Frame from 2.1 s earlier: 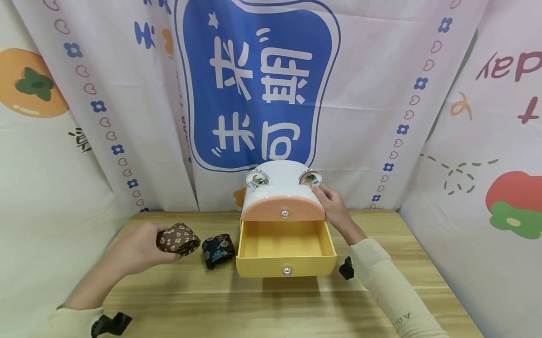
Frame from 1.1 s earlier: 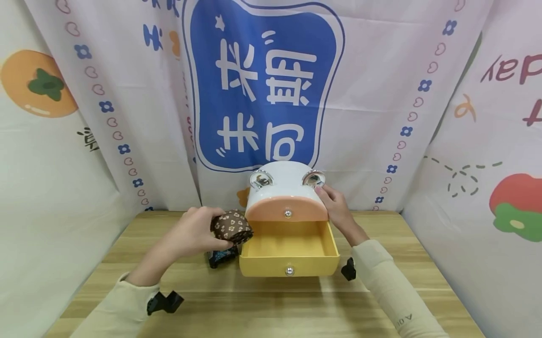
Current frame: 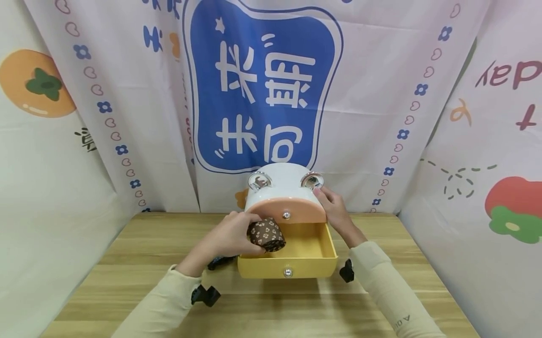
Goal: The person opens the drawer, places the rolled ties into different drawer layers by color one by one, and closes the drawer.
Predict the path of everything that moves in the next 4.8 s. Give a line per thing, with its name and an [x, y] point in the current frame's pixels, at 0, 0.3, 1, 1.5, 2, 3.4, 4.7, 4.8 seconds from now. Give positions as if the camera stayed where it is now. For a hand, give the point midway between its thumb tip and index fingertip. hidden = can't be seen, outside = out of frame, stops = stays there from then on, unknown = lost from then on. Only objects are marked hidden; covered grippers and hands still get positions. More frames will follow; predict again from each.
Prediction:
brown patterned rolled tie: [267, 235] [273, 238] [283, 241] [287, 242] [286, 243] [287, 238] stops
left hand: [257, 240] [263, 244] [271, 248] [276, 248] [276, 249] [277, 283] [280, 278] [280, 276]

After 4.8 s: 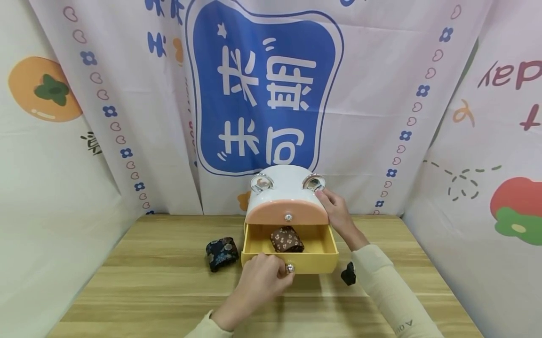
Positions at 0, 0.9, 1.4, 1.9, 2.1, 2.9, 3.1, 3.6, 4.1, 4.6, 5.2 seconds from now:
yellow drawer: [290, 251] [289, 242] [289, 239] [288, 234] stops
left hand: [282, 278] [279, 258] [279, 251] [277, 246] [277, 246] [275, 266] [275, 264] [277, 259] [278, 258] [277, 259] [277, 266]

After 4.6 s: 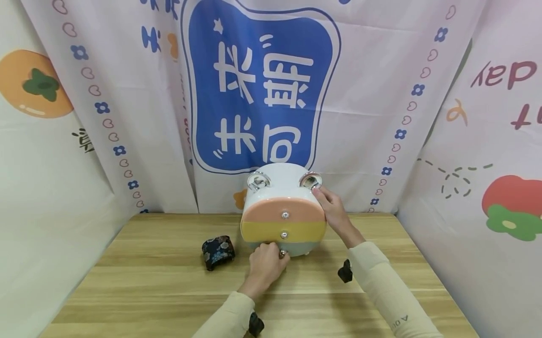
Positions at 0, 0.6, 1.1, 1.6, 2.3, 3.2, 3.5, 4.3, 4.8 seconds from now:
pale green drawer: [287, 249] [285, 253] [284, 256] [285, 259] [285, 264] [285, 268] stops
left hand: [274, 257] [274, 264] [275, 272] [276, 279] [276, 288] [276, 305] [250, 317] [198, 259] [202, 251]

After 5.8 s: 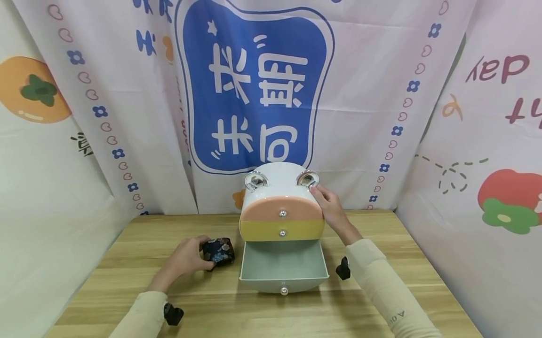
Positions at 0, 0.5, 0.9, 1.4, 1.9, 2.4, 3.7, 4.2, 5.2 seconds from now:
dark blue floral rolled tie: [218, 252] [217, 252] [220, 250] [239, 249] [266, 255] [278, 261] [282, 263] stops
left hand: [206, 252] [203, 250] [206, 248] [227, 248] [252, 254] [266, 259] [262, 258] [266, 279] [269, 304]

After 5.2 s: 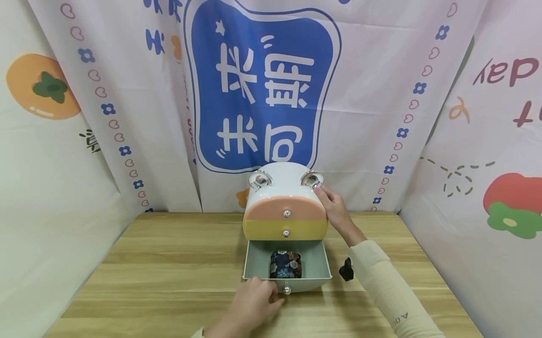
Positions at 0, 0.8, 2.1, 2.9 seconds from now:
pale green drawer: [287, 268] [287, 267] [286, 258] [286, 251]
left hand: [271, 303] [274, 298] [272, 278] [273, 260]

